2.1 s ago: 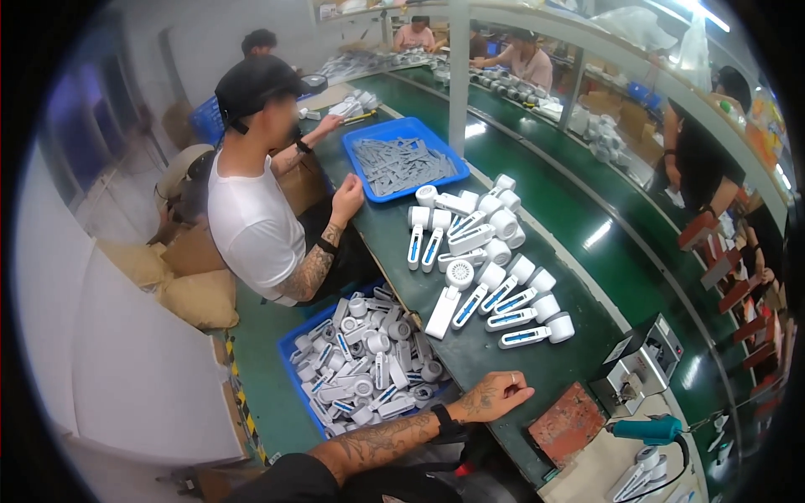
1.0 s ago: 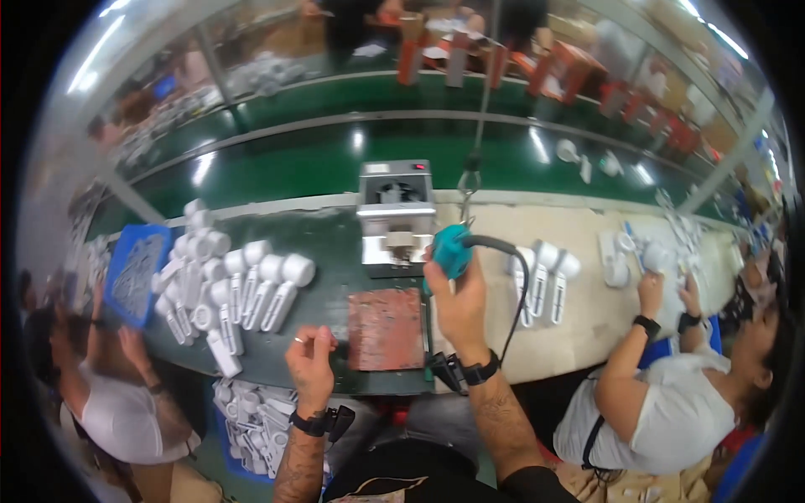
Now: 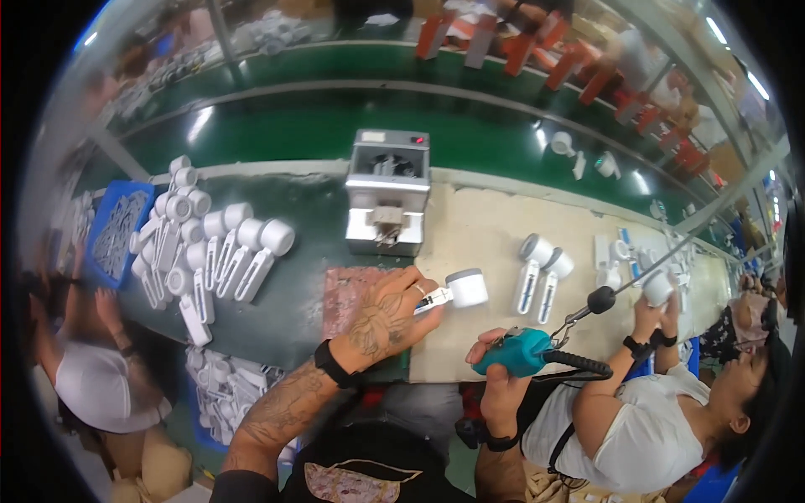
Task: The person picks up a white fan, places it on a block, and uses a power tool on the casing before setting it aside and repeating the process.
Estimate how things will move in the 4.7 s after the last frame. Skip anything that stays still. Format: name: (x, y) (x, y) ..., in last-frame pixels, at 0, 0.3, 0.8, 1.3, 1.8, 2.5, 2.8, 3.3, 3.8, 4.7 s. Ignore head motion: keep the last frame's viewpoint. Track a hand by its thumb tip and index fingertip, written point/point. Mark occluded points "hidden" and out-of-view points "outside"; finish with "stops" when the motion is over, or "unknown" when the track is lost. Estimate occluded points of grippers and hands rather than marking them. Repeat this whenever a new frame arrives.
teal electric screwdriver: (516, 353) (472, 334) (469, 239) (425, 184) (414, 199) (433, 259) (429, 254) (413, 184) (437, 283) (451, 305)
white handheld fan: (450, 293) (402, 311) (404, 306) (387, 314) (392, 308) (394, 310) (395, 309) (391, 312) (403, 304) (433, 310)
left hand: (437, 308)/(434, 290) (389, 325)/(391, 303) (393, 314)/(392, 295) (388, 329)/(391, 293) (391, 323)/(390, 288) (390, 323)/(391, 292) (391, 321)/(389, 290) (390, 323)/(390, 291) (386, 316)/(392, 289) (404, 326)/(402, 303)
right hand: (497, 369)/(488, 336) (453, 356)/(435, 323) (438, 260)/(427, 240) (398, 186)/(398, 178) (388, 204)/(392, 204) (398, 266)/(404, 260) (396, 260)/(401, 260) (384, 182)/(387, 184) (402, 292)/(406, 268) (459, 294)/(443, 271)

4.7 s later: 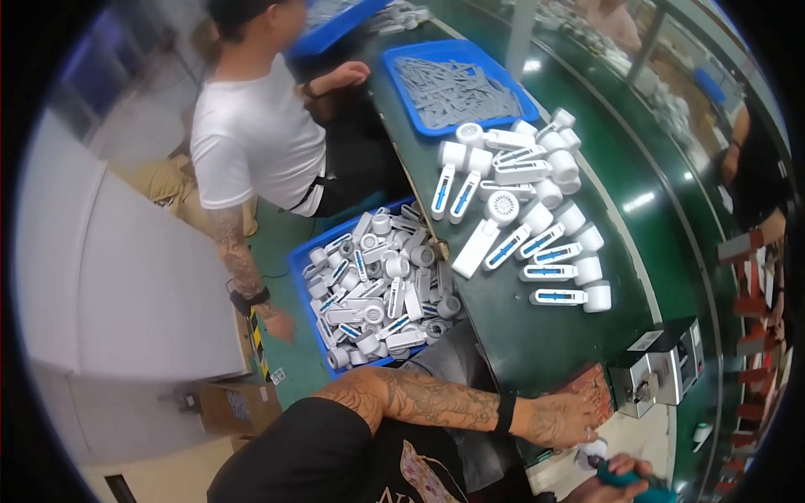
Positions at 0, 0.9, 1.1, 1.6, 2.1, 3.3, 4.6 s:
teal electric screwdriver: (633, 483) outside outside outside outside (644, 475) (687, 402)
white handheld fan: (589, 450) (568, 198) (593, 204) (605, 226) stops
white handheld fan: (636, 475) (636, 475) (636, 475) (629, 474) (616, 469) (586, 440) (584, 427)
left hand: (572, 442)/(591, 431) (547, 212)/(567, 195) (593, 221)/(609, 206) (614, 492)/(625, 469) (599, 465)/(611, 456) (578, 444)/(587, 431) (577, 436)/(596, 418)
right hand: (644, 485)/(645, 461) outside/(603, 486) outside/(597, 494) outside outside/(606, 497) (641, 469)/(646, 431) (686, 384)/(678, 379)

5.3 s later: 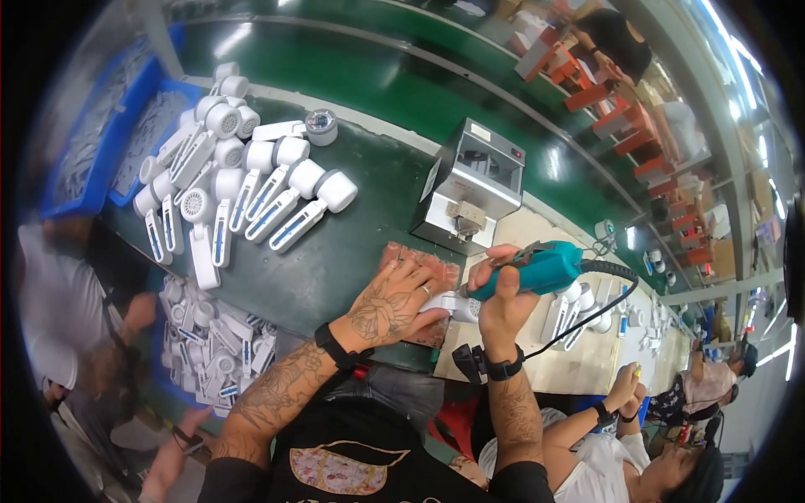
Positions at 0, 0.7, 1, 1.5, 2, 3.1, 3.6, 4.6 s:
teal electric screwdriver: (531, 272) (542, 242) (530, 204) (541, 303) (545, 292) (543, 400) (545, 393) (557, 372)
white handheld fan: (450, 304) (451, 302) (441, 305) (450, 303) (460, 301) (152, 146) (137, 160) (137, 160)
white handheld fan: (563, 309) (563, 309) (563, 309) (563, 309) (563, 309) (563, 309) (563, 309) (492, 309)
left hand: (443, 314)/(443, 285) (441, 311)/(440, 282) (442, 313)/(443, 287) (438, 311)/(444, 287) (460, 306)/(457, 278) (152, 162)/(142, 152) (370, 209)/(370, 184) (467, 316)/(475, 300)
right hand: (513, 273)/(493, 253) (517, 228)/(503, 216) (504, 190)/(496, 191) (515, 302)/(503, 276) (533, 285)/(517, 281) (531, 407)/(524, 374) (527, 404)/(523, 365) (543, 376)/(524, 355)

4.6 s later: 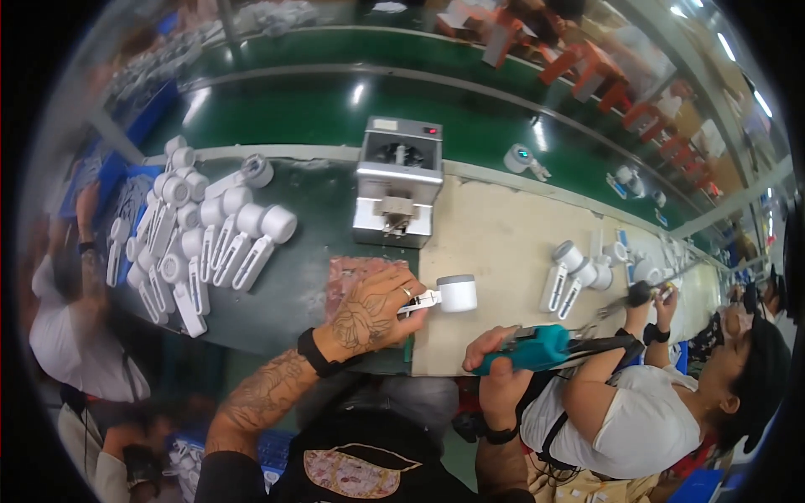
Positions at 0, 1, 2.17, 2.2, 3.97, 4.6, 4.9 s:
teal electric screwdriver: (523, 352) (457, 271) (440, 175) (433, 174) (454, 188) (461, 263) (459, 270)
white handheld fan: (441, 297) (391, 301) (393, 295) (391, 296) (405, 293) stops
left hand: (421, 310)/(424, 292) (400, 315)/(396, 291) (399, 310)/(395, 275) (398, 311)/(395, 275) (392, 310)/(392, 277) (389, 306)/(395, 274) (389, 306)/(393, 281)
right hand: (498, 361)/(486, 338) (423, 281)/(418, 253) (400, 172)/(404, 162) (398, 172)/(402, 164) (412, 184)/(411, 184) (422, 267)/(421, 244) (423, 275)/(422, 261)

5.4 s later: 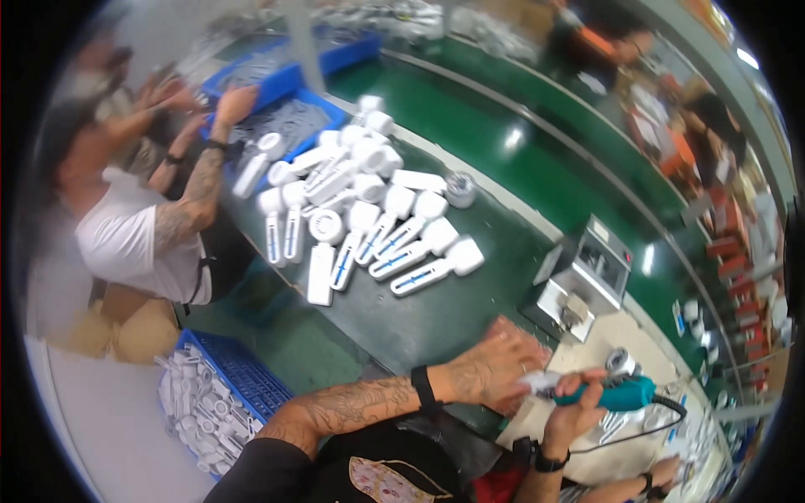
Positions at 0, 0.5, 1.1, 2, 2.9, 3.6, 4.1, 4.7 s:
teal electric screwdriver: (609, 395) (611, 440) (589, 459) (608, 436) (648, 379) (631, 410) (615, 408) (600, 407)
white handheld fan: (541, 382) (397, 182) (420, 158) stops
white handheld fan: (618, 367) (618, 367) (618, 367) (593, 394) (543, 387) (537, 395) (530, 394) (523, 392)
left hand: (523, 390)/(542, 367) (388, 213)/(382, 189) (553, 305)/(559, 280) (570, 395)/(581, 378) (516, 397)/(532, 376) (509, 400)/(516, 389) (515, 400)/(529, 377) (518, 402)/(530, 377)
right hand: (601, 387)/(588, 376) (617, 441)/(600, 415) (569, 458)/(570, 430) (594, 430)/(595, 412) (639, 376)/(627, 334) (613, 416)/(604, 368) (594, 415)/(584, 373) (575, 409)/(570, 371)

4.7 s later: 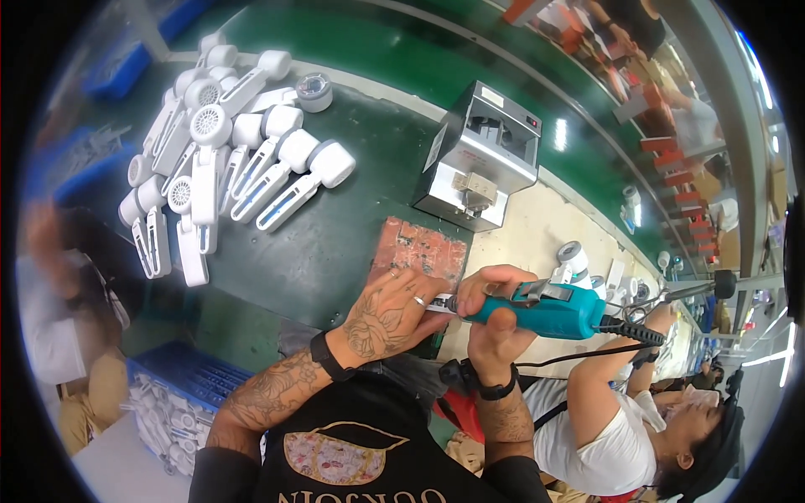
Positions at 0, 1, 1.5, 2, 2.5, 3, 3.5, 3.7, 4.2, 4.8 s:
teal electric screwdriver: (541, 309) (582, 267) (550, 183) (556, 264) (543, 261) (548, 182) (561, 283) (552, 293) (543, 296) (555, 363)
white handheld fan: (443, 304) (465, 293) (448, 288) (458, 288) (456, 288) (447, 288) (460, 283) (458, 285) (453, 286) (349, 113)
left hand: (443, 316)/(446, 284) (448, 299)/(446, 279) (447, 303)/(453, 267) (445, 300)/(453, 262) (444, 300)/(452, 262) (445, 300)/(450, 267) (442, 296)/(451, 266) (443, 297)/(451, 267) (444, 298)/(454, 263) (323, 149)/(324, 121)
right hand: (507, 321)/(490, 270) (568, 267)/(537, 217) (522, 163)/(512, 165) (532, 261)/(512, 233) (511, 250)/(499, 253) (523, 168)/(513, 167) (536, 278)/(517, 250) (524, 293)/(509, 265) (509, 289)/(505, 280) (545, 376)/(523, 335)

